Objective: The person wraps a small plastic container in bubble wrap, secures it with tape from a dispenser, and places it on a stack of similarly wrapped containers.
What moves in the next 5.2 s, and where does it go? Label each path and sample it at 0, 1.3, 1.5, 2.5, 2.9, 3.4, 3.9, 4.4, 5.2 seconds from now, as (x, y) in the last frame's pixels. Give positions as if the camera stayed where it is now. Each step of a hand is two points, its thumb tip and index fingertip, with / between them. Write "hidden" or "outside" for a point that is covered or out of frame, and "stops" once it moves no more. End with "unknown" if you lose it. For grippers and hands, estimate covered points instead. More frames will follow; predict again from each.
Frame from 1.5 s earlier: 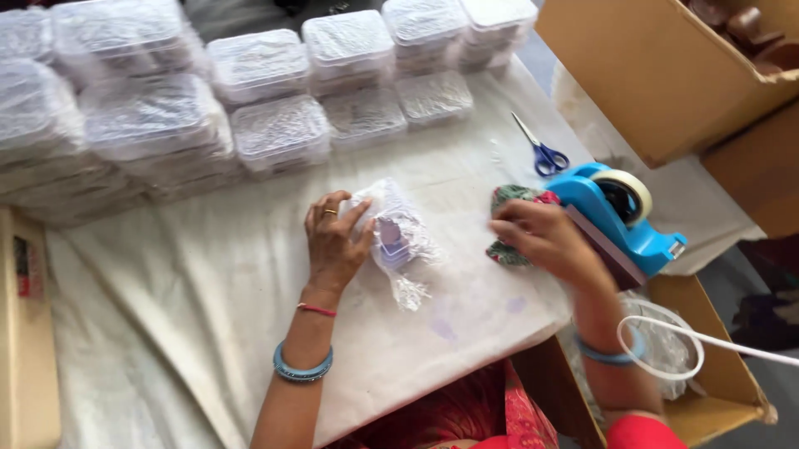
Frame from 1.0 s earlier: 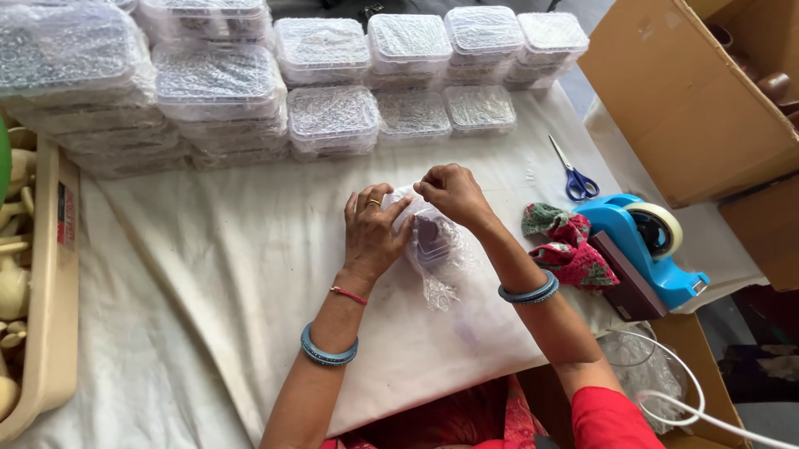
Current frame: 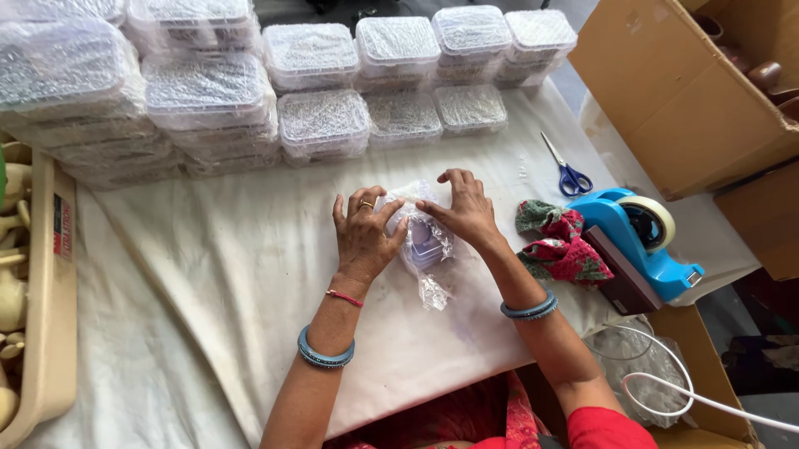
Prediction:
small clear plastic container in bubble wrap: (422, 234) (419, 228) (423, 229) (434, 217) stops
left hand: (406, 222)/(402, 204) (399, 213)/(400, 201) (400, 214)/(401, 202) (438, 238)/(424, 185) (440, 248)/(430, 195) (447, 235)/(433, 201) (448, 232)/(433, 204) (448, 230)/(443, 207) (453, 229)/(441, 206)
right hand: (415, 209)/(442, 182) (422, 251)/(429, 214) (445, 255)/(468, 208) (472, 245)/(474, 212) (457, 238)/(462, 232) (466, 208)/(473, 192) (458, 214)/(455, 207) (487, 212)/(489, 198) (496, 213)/(475, 199)

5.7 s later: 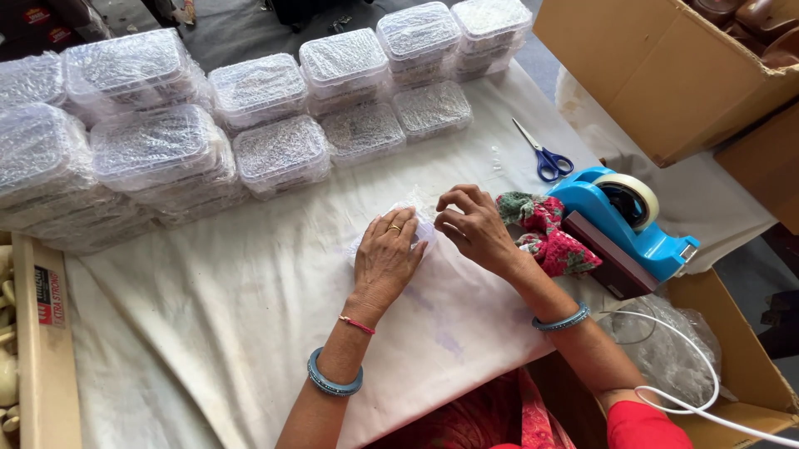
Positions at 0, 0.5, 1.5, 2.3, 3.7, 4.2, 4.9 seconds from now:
left hand: (425, 244)/(413, 218) (438, 249)/(417, 224) (427, 238)/(419, 227) (421, 252)/(407, 201) (423, 251)/(411, 232) stops
right hand: (436, 228)/(440, 224) (426, 227)/(426, 221) (426, 218)/(429, 209) (431, 229)/(425, 214) (715, 238)/(714, 231) (693, 233)/(682, 233) (725, 254)/(725, 261)

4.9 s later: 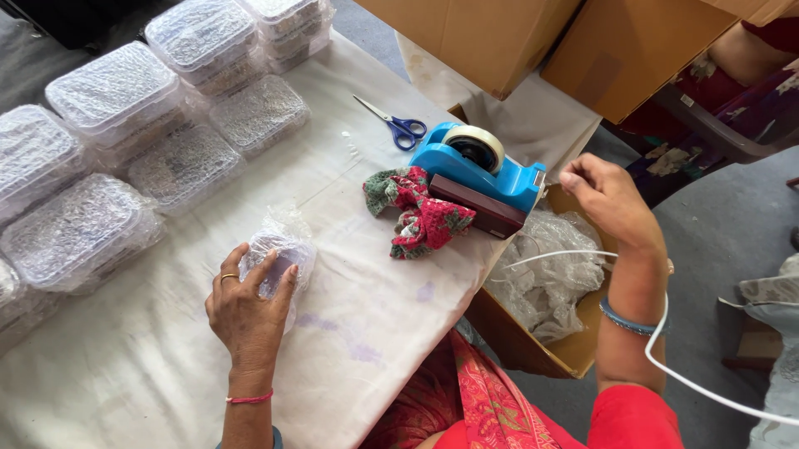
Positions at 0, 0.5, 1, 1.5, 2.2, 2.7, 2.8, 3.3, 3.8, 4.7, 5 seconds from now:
small clear plastic container in bubble wrap: (278, 264) (281, 265) (273, 262) (272, 260) (271, 258) (273, 260) (273, 260) (274, 259) (281, 257) (272, 255) (260, 254)
piece of clear tape: (551, 185) (548, 188) (548, 195) (283, 253) (281, 241) (285, 242) (285, 242) (291, 246) (309, 245) hidden hidden
left hand: (296, 271)/(276, 258) (297, 272)/(276, 257) (289, 270)/(268, 254) (293, 270)/(271, 256) (299, 268)/(274, 252) (297, 269)/(272, 256) (297, 269)/(272, 256) (293, 266)/(272, 259) (291, 266)/(273, 260) (220, 253)/(216, 234) (236, 259)/(221, 237)
right hand: (563, 176)/(565, 181) (555, 186)/(554, 190) (559, 196)/(568, 192) (288, 258)/(300, 248) (283, 238)/(299, 234) (286, 241)/(296, 231) (288, 241)/(296, 225) (293, 245)/(303, 231) (312, 245)/(333, 240) (285, 231)/(269, 202) (291, 241)/(264, 195)

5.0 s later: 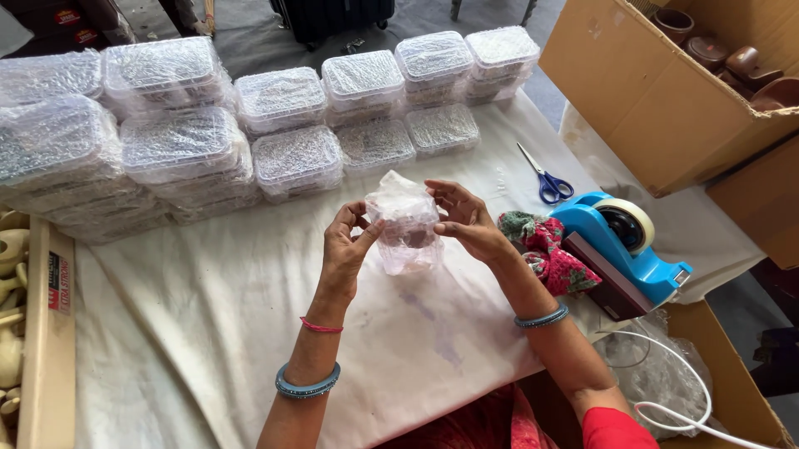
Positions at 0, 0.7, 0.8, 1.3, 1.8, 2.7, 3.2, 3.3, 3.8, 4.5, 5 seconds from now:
left hand: (386, 224)/(378, 205) (405, 218)/(402, 207) (406, 217)/(401, 205) (371, 212)/(372, 186) (411, 223)/(409, 200) (404, 233)/(403, 207) (401, 229)/(404, 210) (402, 229)/(406, 211) (400, 229)/(408, 216) (408, 230)/(409, 219) (410, 227)/(405, 210)
right hand: (436, 227)/(428, 185) (423, 216)/(423, 203) (422, 215)/(421, 202) (425, 218)/(428, 213) (421, 220)/(422, 215) (410, 233)/(407, 204) (414, 229)/(408, 221) (413, 231)/(408, 223) (454, 216)/(452, 218) (423, 227)/(427, 238) (420, 225)/(439, 194)

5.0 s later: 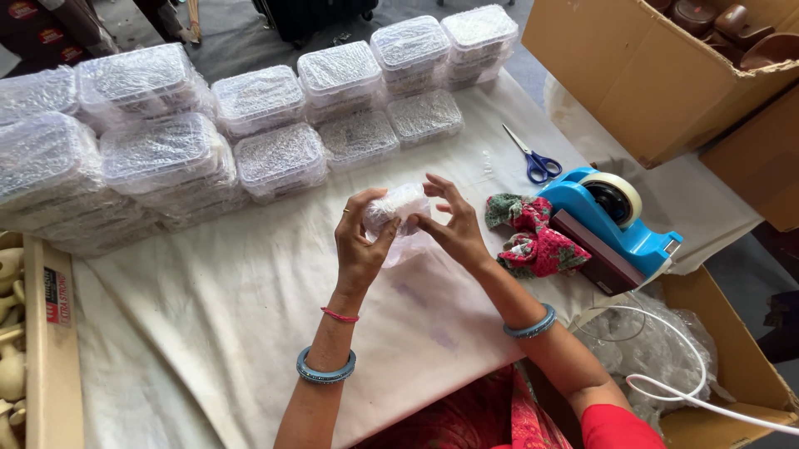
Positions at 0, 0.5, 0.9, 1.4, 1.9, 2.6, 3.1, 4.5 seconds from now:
small clear plastic container in bubble wrap: (399, 223) (392, 214) (375, 213) (383, 229) stops
piece of clear tape: hidden hidden hidden hidden hidden (699, 257) (685, 249) (400, 237)
left hand: (399, 219)/(392, 202) (393, 211)/(374, 199) (359, 206)/(348, 201) (358, 214)/(353, 213) (363, 215)/(356, 213) (365, 217)/(357, 215) (365, 217)/(357, 217) (368, 213)/(362, 212)
right hand: (411, 217)/(428, 184) (410, 217)/(419, 180) (511, 248)/(512, 225) (687, 225)/(685, 222) (671, 226)/(668, 229) (714, 262)/(707, 267) (694, 248)/(699, 253) (414, 258)/(399, 237)

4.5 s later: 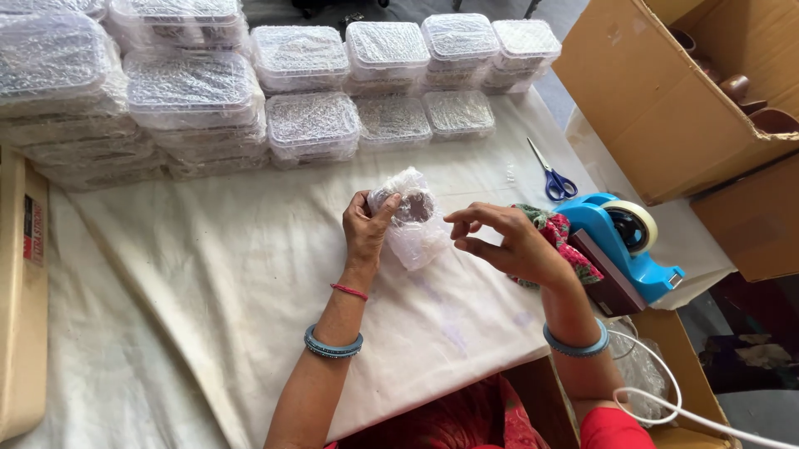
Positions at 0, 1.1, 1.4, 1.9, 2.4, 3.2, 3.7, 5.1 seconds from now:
piece of clear tape: (444, 222) (411, 168) (403, 163) (391, 153) (400, 167) (385, 158) (395, 164) (411, 206)
right hand: (454, 245)/(444, 222) (422, 213)/(414, 172) (412, 210)/(406, 167) (402, 203)/(396, 154) (412, 219)/(403, 168) (406, 185)/(387, 142) (420, 212)/(399, 163) (425, 255)/(415, 202)

